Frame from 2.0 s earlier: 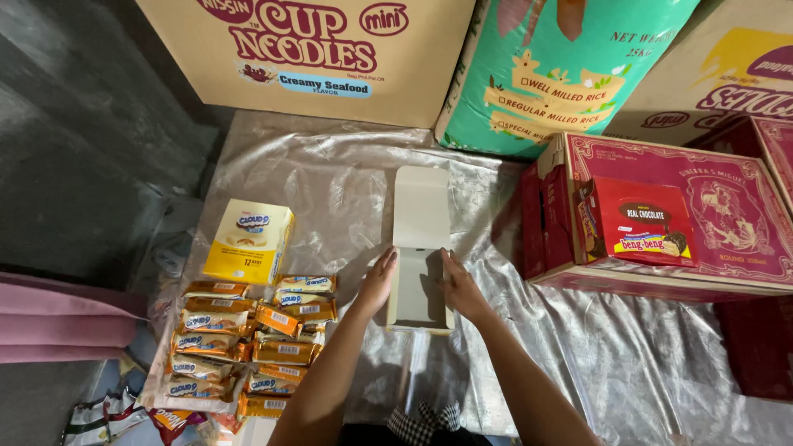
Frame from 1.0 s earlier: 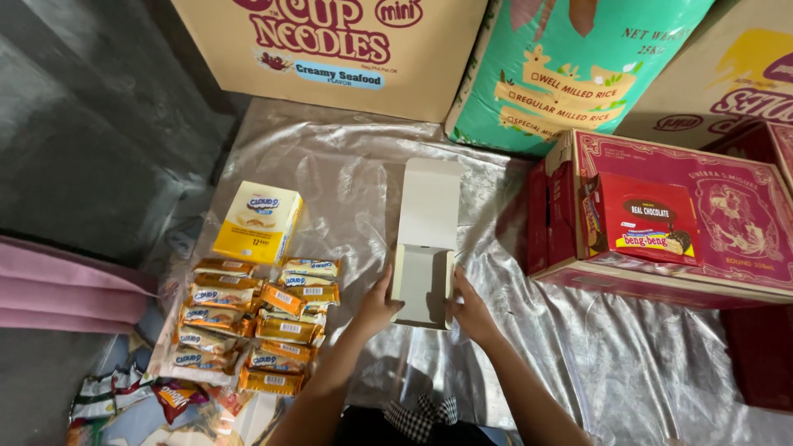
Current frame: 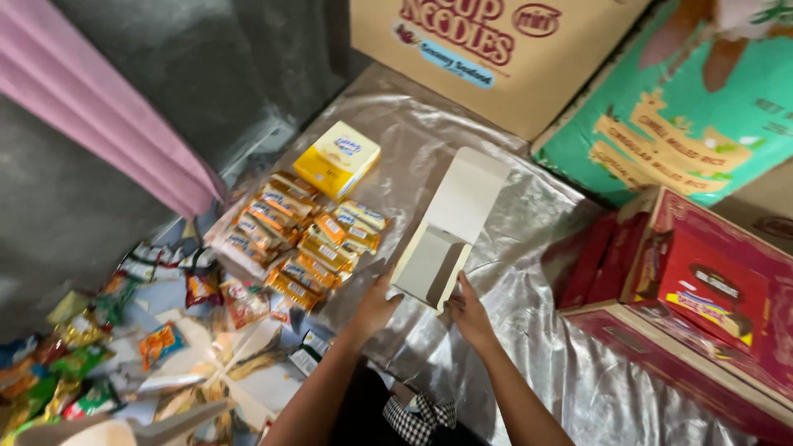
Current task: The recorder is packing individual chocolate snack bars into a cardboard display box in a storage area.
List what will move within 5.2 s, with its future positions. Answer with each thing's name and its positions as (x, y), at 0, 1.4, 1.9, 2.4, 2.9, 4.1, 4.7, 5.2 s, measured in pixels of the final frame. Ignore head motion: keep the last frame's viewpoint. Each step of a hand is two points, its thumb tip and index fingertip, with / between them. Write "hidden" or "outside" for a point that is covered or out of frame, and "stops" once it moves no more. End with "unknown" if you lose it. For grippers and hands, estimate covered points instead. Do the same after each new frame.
open cardboard display box: (440, 248) (418, 244) stops
orange Cloud 9 snack bar: (330, 229) (330, 229) (324, 236) (327, 240) (336, 234) (378, 233) (404, 239) (414, 248)
left hand: (402, 297)/(391, 264) (316, 220)/(325, 207) (309, 234)/(327, 221) (313, 236)/(330, 229) (323, 237)/(332, 218) (375, 224)/(376, 216) (394, 227)/(399, 224) (405, 252)/(415, 236)
right hand: (452, 306)/(463, 271) (368, 245)/(372, 219) (344, 254)/(349, 232) (336, 255)/(345, 240) (355, 247)/(357, 235) (414, 248)/(413, 235) (416, 268)/(412, 262) (415, 272)/(413, 267)

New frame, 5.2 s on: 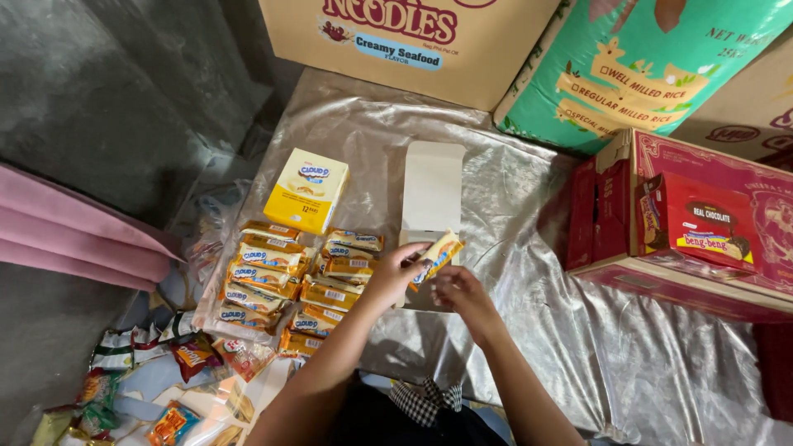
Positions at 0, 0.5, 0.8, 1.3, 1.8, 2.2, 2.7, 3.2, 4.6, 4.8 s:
left hand: (426, 264)/(430, 245) (425, 273)/(436, 260) (418, 268)/(420, 248) (412, 267)/(406, 258) (408, 272)/(411, 259) (419, 298)/(415, 260) (418, 297)/(412, 260) (412, 299)/(419, 275) (411, 282)/(407, 256) (410, 279)/(406, 256)
right hand: (442, 282)/(438, 277) (461, 275)/(457, 263) (465, 273)/(465, 261) (457, 273)/(456, 268) (451, 281)/(456, 261) (448, 294)/(457, 260) (437, 300)/(452, 263) (440, 304)/(431, 281) (450, 289)/(442, 261) (451, 289)/(442, 260)

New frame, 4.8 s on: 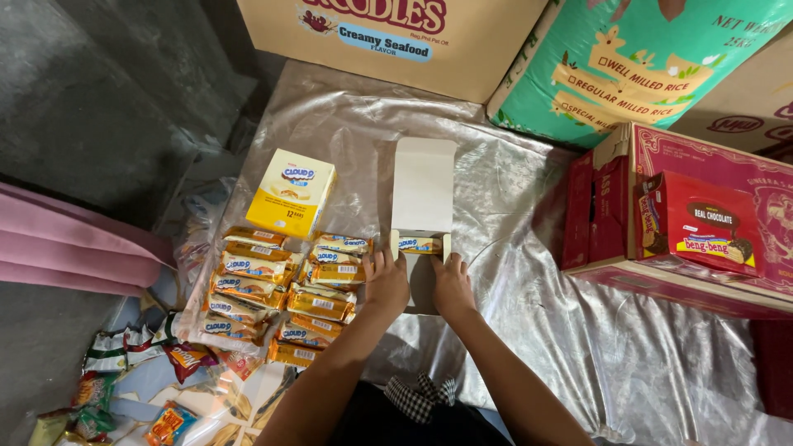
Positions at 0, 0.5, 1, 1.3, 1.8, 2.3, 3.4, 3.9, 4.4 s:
orange Cloud 9 snack bar: (320, 302) (320, 302) (320, 302) (320, 302) (320, 302) (313, 306) (353, 276) (392, 272) (419, 272)
left hand: (402, 275)/(397, 251) (408, 278)/(411, 244) (387, 263)/(375, 228) (347, 268)/(332, 236) (303, 294)/(302, 276) (298, 309)/(298, 292) (342, 278)/(326, 247) (376, 273)/(373, 264) (399, 275)/(392, 258)
right hand: (443, 285)/(434, 255) (433, 283)/(430, 249) (402, 276)/(402, 244) (380, 285)/(375, 252) (337, 311)/(341, 284) (334, 320)/(332, 294) (375, 291)/(373, 263) (410, 289)/(411, 262) (441, 290)/(441, 269)

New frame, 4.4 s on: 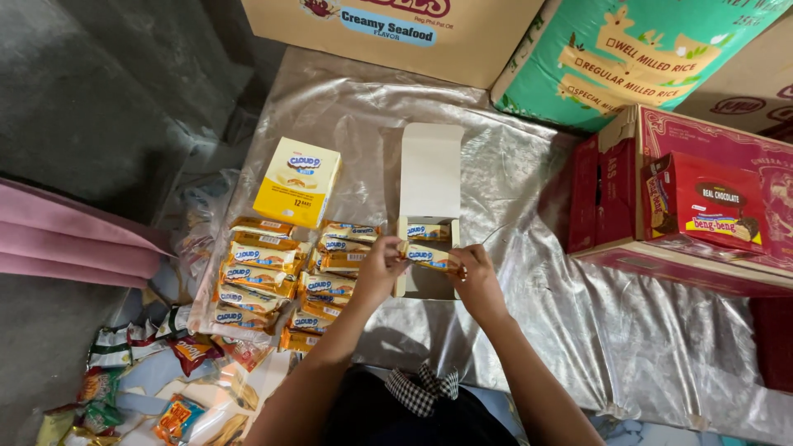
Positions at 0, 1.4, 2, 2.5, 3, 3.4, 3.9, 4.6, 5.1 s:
left hand: (408, 260)/(400, 244) (422, 270)/(416, 254) (420, 286)/(426, 259) (415, 280)/(413, 263) (414, 283)/(413, 255) (412, 284)/(409, 255) (411, 272)/(417, 254) (335, 272)/(334, 251) (303, 291)/(308, 264)
right hand: (450, 275)/(451, 253) (440, 265)/(436, 247) (440, 279)/(431, 257) (443, 284)/(432, 269) (441, 285)/(433, 259) (443, 284)/(433, 257) (435, 278)/(431, 256) (386, 276)/(377, 254) (353, 295)/(349, 270)

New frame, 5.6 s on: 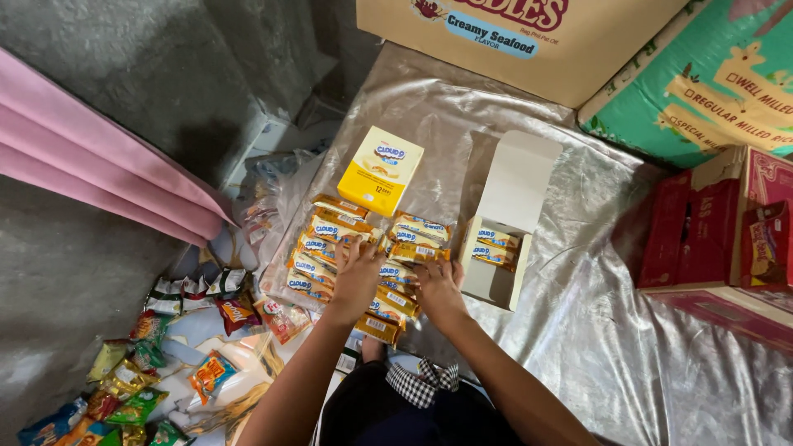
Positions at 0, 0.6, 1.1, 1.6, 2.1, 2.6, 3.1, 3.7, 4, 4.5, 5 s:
orange Cloud 9 snack bar: (398, 274) (404, 268) (439, 256) (486, 262) (503, 269) (505, 268) (496, 268) stops
left hand: (375, 275)/(383, 257) (387, 276)/(389, 251) (416, 254)/(409, 228) (457, 261)/(454, 231) (478, 268)/(476, 260) (480, 275)/(481, 260) (478, 270)/(481, 262) (478, 274)/(480, 272) (472, 274)/(474, 271) (474, 270)/(476, 268) (485, 292)/(482, 283)
right hand: (419, 290)/(417, 267) (419, 281)/(420, 261) (459, 273)/(461, 254) (507, 275)/(511, 260) (526, 279)/(532, 277) (533, 278)/(534, 273) (519, 280)/(521, 271) (520, 283)/(523, 274) (515, 282)/(513, 274) (501, 298)/(498, 277) (494, 297)/(494, 286)

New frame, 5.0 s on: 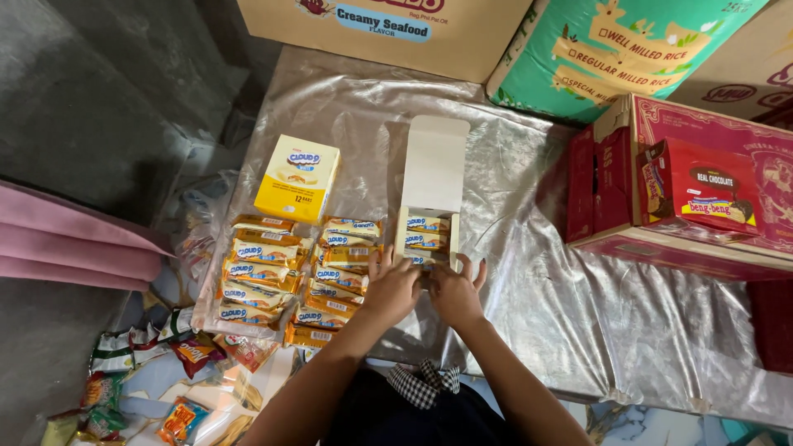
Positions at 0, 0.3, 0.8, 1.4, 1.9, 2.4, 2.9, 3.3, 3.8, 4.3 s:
orange Cloud 9 snack bar: (332, 305) (332, 305) (332, 305) (332, 305) (332, 305) (332, 305) (321, 312) (326, 305) (360, 266) (400, 254)
left hand: (419, 283)/(415, 274) (421, 290)/(408, 277) (419, 291)/(409, 267) (415, 287)/(418, 268) (371, 269)/(371, 245) (320, 287)/(319, 264) (304, 304)/(315, 285) (310, 299)/(317, 288) (356, 274)/(341, 255) (383, 263)/(374, 237)
right hand: (431, 285)/(430, 273) (428, 285)/(432, 275) (429, 288)/(433, 271) (429, 286)/(430, 271) (411, 275)/(404, 253) (369, 283)/(359, 266) (347, 312)/(348, 293) (358, 305)/(353, 288) (395, 268)/(395, 264) (439, 265)/(430, 252)

